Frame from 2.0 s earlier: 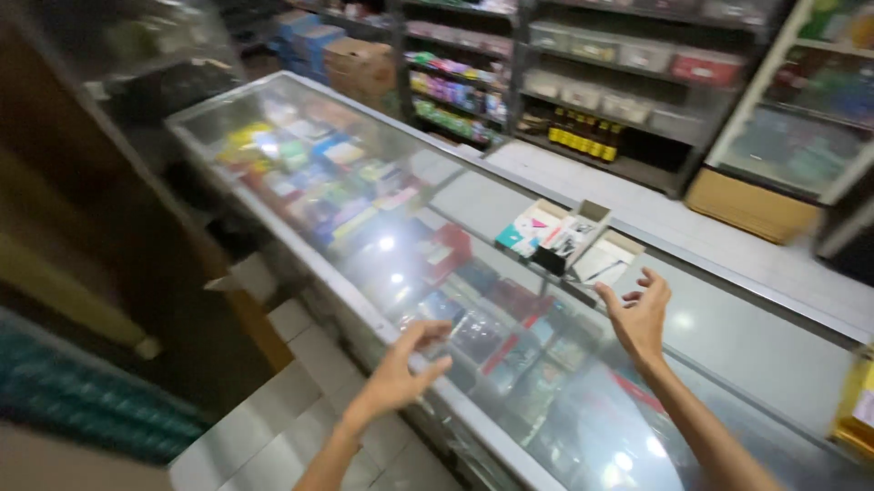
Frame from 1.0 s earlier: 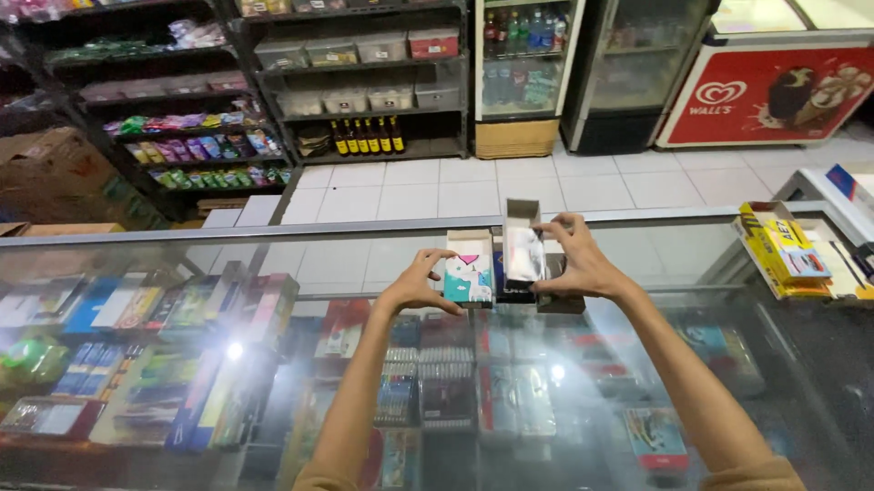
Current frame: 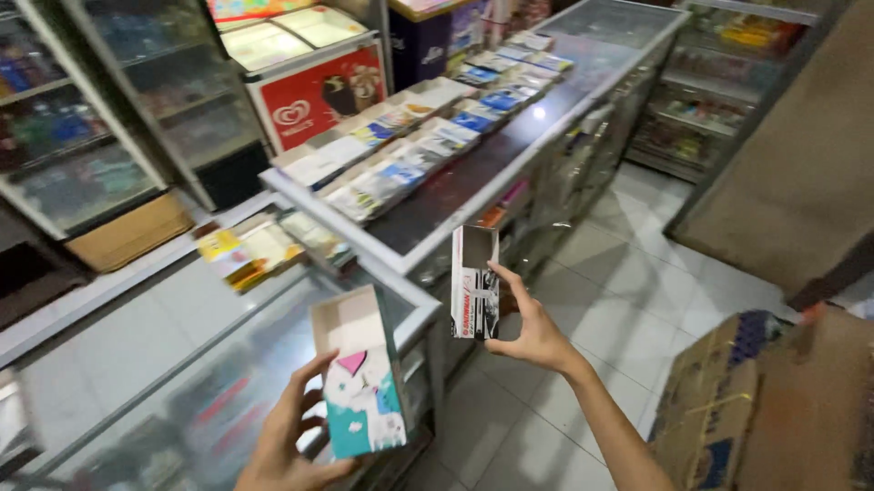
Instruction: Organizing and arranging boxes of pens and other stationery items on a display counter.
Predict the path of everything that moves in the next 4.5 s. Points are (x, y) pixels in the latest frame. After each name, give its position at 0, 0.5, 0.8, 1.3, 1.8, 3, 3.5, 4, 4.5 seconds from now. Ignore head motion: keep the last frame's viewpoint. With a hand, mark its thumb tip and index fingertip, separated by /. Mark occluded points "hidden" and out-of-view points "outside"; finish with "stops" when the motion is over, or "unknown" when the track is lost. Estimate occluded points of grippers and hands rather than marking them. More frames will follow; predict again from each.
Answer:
teal and white cartoon pen box: (359, 375) (551, 158) (602, 103) (652, 64) (602, 50) (573, 50) (579, 46) (579, 46) hidden
black and white Snowman pen box with red lettering: (475, 284) (639, 186) (671, 131) (697, 86) (656, 42) (583, 41) (586, 39) (589, 38) hidden
left hand: (358, 462)/(336, 356) (565, 212)/(536, 146) (613, 140)/(590, 94) (658, 89)/(640, 57) (611, 71)/(593, 47) (589, 64)/(564, 47) (598, 50)/(570, 30) (588, 18)/(577, 10) (630, 114)/(623, 111)
right hand: (490, 347)/(490, 263) (621, 237)/(657, 175) (652, 175)/(690, 128) (686, 120)/(710, 82) (653, 72)/(663, 40) (596, 55)/(574, 38) (599, 53)/(575, 33) (602, 35)/(596, 15) (566, 153)/(552, 138)

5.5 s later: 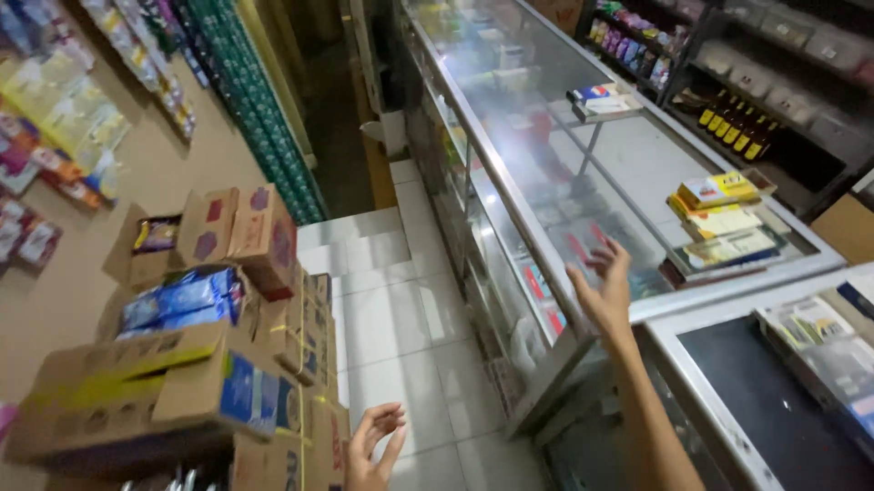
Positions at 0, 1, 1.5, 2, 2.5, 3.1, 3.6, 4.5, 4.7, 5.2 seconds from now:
blue BIG pen box: (593, 94) (593, 94) (593, 94) (587, 96) (588, 82) (562, 206) outside hidden hidden hidden
white and gray pen box: (609, 105) (609, 105) (609, 105) (599, 106) (603, 108) (574, 280) outside hidden hidden hidden
left hand: (403, 434)/(398, 409) (425, 161)/(429, 151) (535, 91)/(545, 69) (559, 107)/(595, 88) (565, 99)/(590, 74) (508, 215)/(579, 191) outside unknown
right hand: (567, 269)/(608, 238) (573, 124)/(622, 107) (568, 118)/(615, 103) (568, 116)/(614, 100) (574, 102)/(613, 114) (509, 256)/(585, 302) outside unknown

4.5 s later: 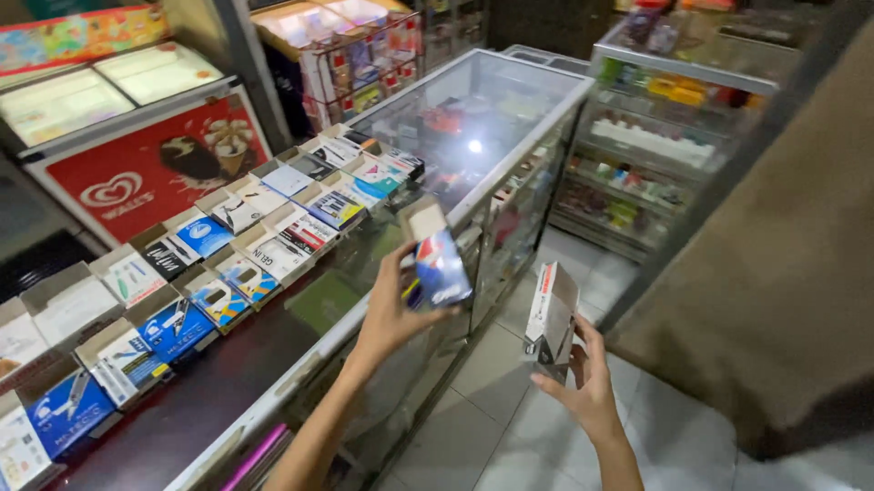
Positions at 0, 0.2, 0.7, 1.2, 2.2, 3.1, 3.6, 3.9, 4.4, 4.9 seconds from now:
blue BIG pen box: (436, 255) (454, 186) (394, 93) (373, 107) (376, 133) (376, 133) (376, 133) hidden hidden hidden
white and gray pen box: (552, 322) (532, 251) (516, 160) (467, 126) (423, 145) (426, 140) hidden hidden hidden hidden
left hand: (455, 314)/(415, 241) (469, 233)/(438, 173) (421, 119)/(380, 84) (396, 128)/(363, 98) (368, 121)/(354, 109) (424, 152)/(413, 129) (437, 264)/(409, 248) (440, 416)/(400, 415) outside unknown
right hand: (534, 383)/(571, 317) (526, 302)/(548, 245) (517, 197)/(529, 153) (487, 153)/(476, 114) (450, 161)/(418, 130) (445, 157)/(422, 119) (428, 202)/(407, 182) (375, 300)/(340, 277) outside outside

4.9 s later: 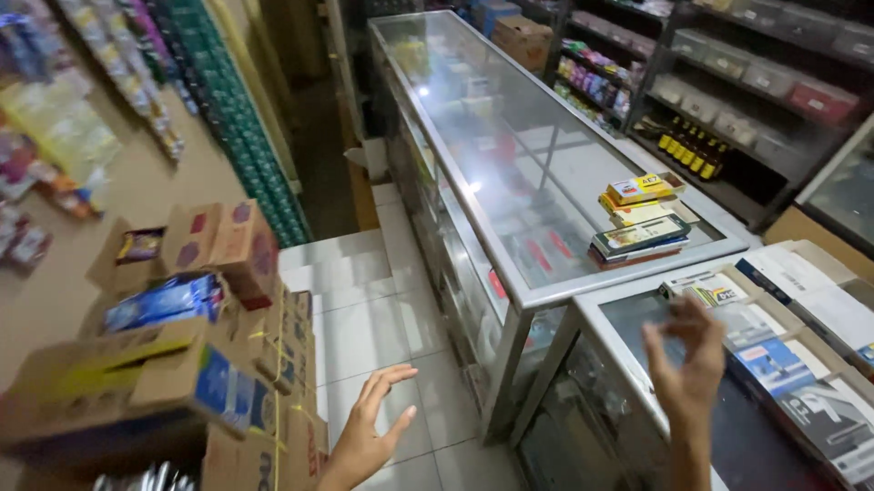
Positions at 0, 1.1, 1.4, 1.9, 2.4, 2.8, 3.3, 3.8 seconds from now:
yellow AE7 pen box: (642, 188) (642, 188) (642, 188) (635, 185) (619, 171) (627, 131) (569, 276) outside
cream pen box with red and orange dots: (645, 213) (645, 213) (645, 213) (646, 214) (662, 204) (666, 149) (653, 461) outside
left hand: (410, 413)/(416, 375) (537, 170)/(557, 144) (601, 183)/(638, 154) (603, 193)/(654, 176) (588, 182)/(632, 162) (590, 154)/(635, 119) (509, 275)/(596, 262) outside
right hand: (643, 334)/(685, 296) (646, 220)/(683, 200) (619, 222)/(663, 208) (612, 223)/(667, 207) (630, 229)/(685, 206) (619, 188)/(689, 140) (572, 454)/(686, 481) outside

